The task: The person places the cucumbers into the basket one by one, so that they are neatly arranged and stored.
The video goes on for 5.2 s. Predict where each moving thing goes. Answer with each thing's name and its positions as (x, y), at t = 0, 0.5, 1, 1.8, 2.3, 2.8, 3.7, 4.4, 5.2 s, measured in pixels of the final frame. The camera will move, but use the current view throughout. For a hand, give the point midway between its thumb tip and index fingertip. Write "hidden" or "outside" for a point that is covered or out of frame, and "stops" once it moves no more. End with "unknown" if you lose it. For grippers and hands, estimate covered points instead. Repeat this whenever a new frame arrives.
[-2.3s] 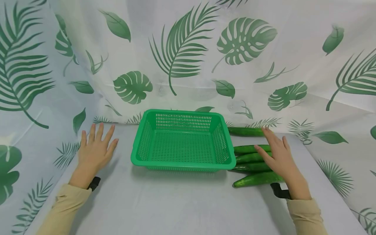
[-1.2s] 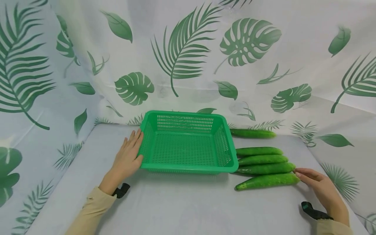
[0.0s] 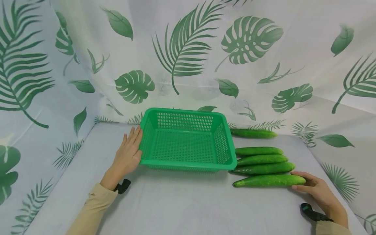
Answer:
green cucumber: (270, 181) (272, 180) (277, 176) (272, 129) (238, 100) (196, 104) (184, 124) (183, 129) (185, 142)
right hand: (295, 178) (301, 178) (308, 175) (306, 136) (271, 105) (225, 105) (207, 120) (210, 125) (236, 107)

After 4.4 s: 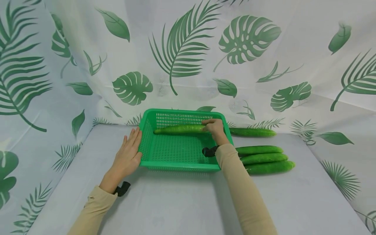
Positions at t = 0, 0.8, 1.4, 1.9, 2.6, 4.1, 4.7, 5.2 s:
green cucumber: (182, 130) (184, 143) stops
green cucumber: (265, 168) (265, 168) (265, 168) (265, 168) (264, 167) (283, 168) (282, 153) (258, 122)
right hand: (209, 125) (234, 106) (295, 132) (294, 154) (284, 165) (308, 167) (309, 155) (287, 128)

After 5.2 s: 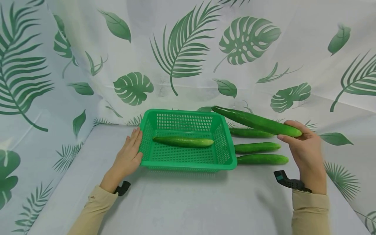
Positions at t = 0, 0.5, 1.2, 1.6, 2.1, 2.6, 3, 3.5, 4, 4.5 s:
green cucumber: (257, 122) (218, 104) (187, 115) (183, 125) (184, 131) stops
right hand: (286, 128) (246, 107) (209, 114) (204, 122) (207, 126) (208, 122) (213, 113) (240, 107) (284, 119) (296, 139)

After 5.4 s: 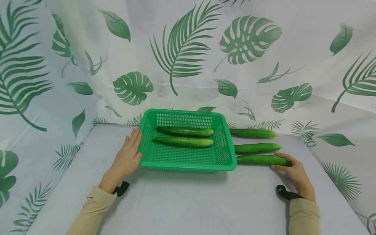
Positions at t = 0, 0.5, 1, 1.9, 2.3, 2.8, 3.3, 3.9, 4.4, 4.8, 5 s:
green cucumber: (263, 160) (263, 161) (266, 162) (272, 159) (277, 158) (287, 146) (275, 122) (227, 99) (189, 112) (184, 126) (183, 128)
right hand: (278, 157) (279, 161) (285, 164) (299, 162) (306, 160) (319, 153) (308, 131) (260, 104) (216, 109) (207, 119) (207, 123)

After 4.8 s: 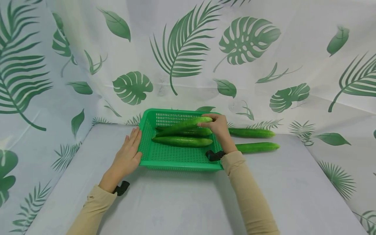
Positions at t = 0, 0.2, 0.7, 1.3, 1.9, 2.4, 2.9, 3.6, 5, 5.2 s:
green cucumber: (184, 126) (183, 128) (181, 134) (181, 137) stops
green cucumber: (256, 148) (256, 148) (256, 148) (256, 148) (256, 148) (256, 148) (256, 148) (256, 148) (263, 145) (267, 141)
right hand: (207, 119) (206, 122) (207, 131) (210, 136) (214, 122) (245, 108) (286, 121) (274, 142) (284, 144) (290, 140)

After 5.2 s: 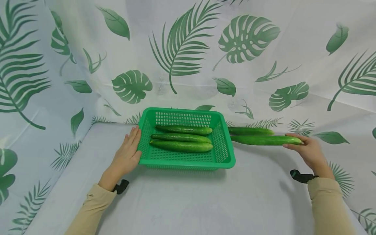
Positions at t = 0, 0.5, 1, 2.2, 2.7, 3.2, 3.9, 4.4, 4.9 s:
green cucumber: (266, 140) (279, 118) (266, 100) (188, 139) (186, 148) (182, 154) stops
right hand: (289, 139) (307, 118) (299, 102) (214, 136) (210, 144) (212, 149) (211, 146) (223, 135) (254, 112)

